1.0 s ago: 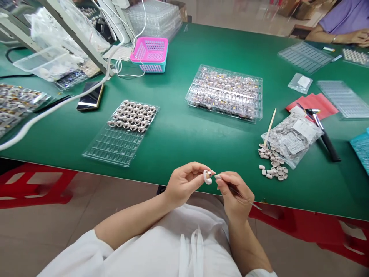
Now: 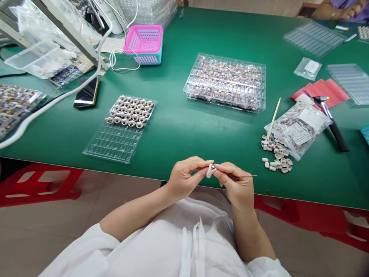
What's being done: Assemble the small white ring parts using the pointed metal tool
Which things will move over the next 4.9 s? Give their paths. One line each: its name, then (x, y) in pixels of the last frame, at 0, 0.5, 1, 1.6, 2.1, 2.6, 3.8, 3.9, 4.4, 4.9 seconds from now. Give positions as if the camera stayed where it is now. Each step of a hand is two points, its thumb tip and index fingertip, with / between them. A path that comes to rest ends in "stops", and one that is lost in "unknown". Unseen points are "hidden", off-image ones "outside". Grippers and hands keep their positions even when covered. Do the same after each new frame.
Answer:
white ring part: (211, 171) (213, 171) (213, 172) (214, 172) (218, 176) (218, 177) (215, 179) (214, 180) (210, 179) (208, 185)
pointed metal tool: (242, 176) (245, 178) (242, 176) (241, 174) (243, 174) (242, 172) (240, 180) (239, 180) (232, 183) (228, 193)
left hand: (211, 171)/(216, 165) (212, 171)/(217, 166) (210, 172)/(218, 166) (210, 172)/(219, 166) (213, 176)/(219, 170) (213, 176)/(219, 172) (213, 180)/(216, 173) (212, 180)/(217, 174) (207, 179)/(214, 174) (212, 181)/(209, 169)
right hand: (216, 173)/(216, 168) (217, 174)/(218, 169) (216, 174)/(217, 169) (217, 172)/(217, 168) (218, 174)/(219, 170) (219, 176)/(220, 171) (216, 178)/(214, 172) (215, 179)/(213, 171) (212, 179)/(212, 175) (210, 184)/(207, 175)

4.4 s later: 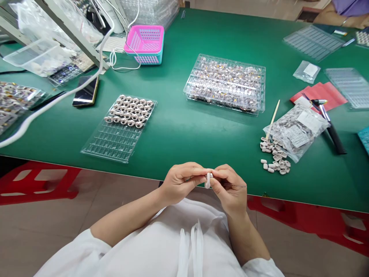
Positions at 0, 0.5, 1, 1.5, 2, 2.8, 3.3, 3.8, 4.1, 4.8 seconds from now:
white ring part: (208, 180) (206, 187) (215, 187) (210, 187) (208, 176) (210, 179) (209, 181) (202, 178) (187, 186) hidden
pointed metal tool: (231, 185) (226, 194) (230, 198) (234, 203) (223, 184) (219, 193) (216, 202) (214, 196) (210, 196) (216, 184)
left hand: (206, 180)/(213, 175) (210, 182)/(207, 170) (213, 202)/(222, 166) (212, 196)/(219, 175) (214, 193)/(217, 169) (210, 176)/(211, 172) (214, 190)/(219, 175) (210, 193)/(215, 168) (192, 182)/(197, 177) (131, 132)/(138, 133)
right hand: (210, 180)/(211, 176) (209, 184)/(205, 175) (212, 185)/(208, 179) (210, 188)/(204, 183) (211, 176)/(206, 171) (211, 181)/(209, 170) (209, 184)/(206, 178) (207, 180)/(203, 173) (200, 183)/(194, 168) (208, 176)/(201, 169)

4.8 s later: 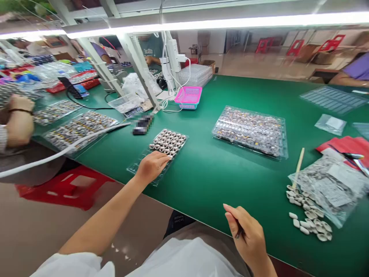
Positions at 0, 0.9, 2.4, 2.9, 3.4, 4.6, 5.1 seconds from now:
pointed metal tool: (239, 229) (301, 161) (324, 238) (350, 242) hidden hidden (291, 136)
clear plastic tray lid: (251, 129) (248, 127) (236, 173) (250, 175) outside outside outside
left hand: (167, 160)/(171, 160) (216, 133)/(212, 129) unknown
right hand: (230, 217)/(224, 207) (284, 150)/(287, 148) (312, 222)/(297, 211) (335, 230)/(316, 216) outside outside/(361, 221) (280, 139)/(283, 138)

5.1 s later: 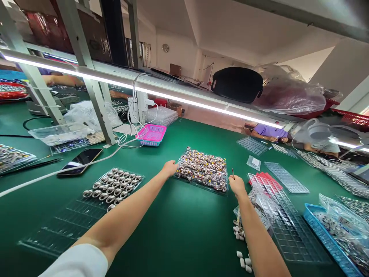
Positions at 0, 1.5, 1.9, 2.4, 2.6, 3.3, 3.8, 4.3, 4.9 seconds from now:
pointed metal tool: (233, 173) (224, 191) (222, 206) (243, 231) (230, 236) (210, 255) (202, 269) outside outside
clear tray full of ring parts with yellow tabs: (202, 169) (195, 184) (190, 198) (190, 199) stops
white ring part with yellow tab: hidden hidden hidden hidden hidden (199, 264) (187, 276) outside (186, 276)
left hand: (180, 162)/(178, 161) (168, 184)/(166, 181) (150, 204)/(156, 195) (154, 208)/(161, 195) (181, 228)/(188, 221) (193, 261)/(202, 246) (183, 274)/(188, 260) (187, 270)/(191, 270) (187, 261)/(190, 256)
right hand: (226, 176)/(228, 175) (221, 194)/(224, 191) (226, 214)/(224, 217) (234, 229)/(233, 223) (223, 234)/(225, 232) (205, 264)/(202, 271) (192, 276)/outside outside outside/(189, 273)

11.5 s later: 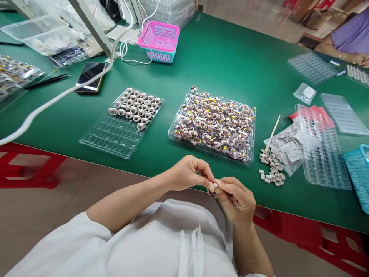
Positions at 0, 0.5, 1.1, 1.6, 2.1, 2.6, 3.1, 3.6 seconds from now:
pointed metal tool: (234, 200) (236, 185) (245, 191) (239, 185) (233, 179) (225, 178) (224, 175) (222, 174)
white ring part with yellow tab: (214, 188) (220, 181) (226, 183) (222, 191) (222, 170) (219, 170) (217, 168) (216, 167)
left hand: (217, 191)/(214, 184) (220, 183)/(219, 179) (215, 195)/(220, 192) (227, 194)/(222, 190) (226, 172)/(225, 168) (225, 173)/(221, 166) (222, 172)/(219, 164) (221, 170)/(217, 164)
right hand: (218, 190)/(217, 185) (225, 183)/(222, 178) (230, 184)/(231, 178) (229, 187)/(220, 185) (226, 179)/(229, 176) (223, 176)/(222, 171) (221, 172)/(222, 169) (220, 173)/(218, 169)

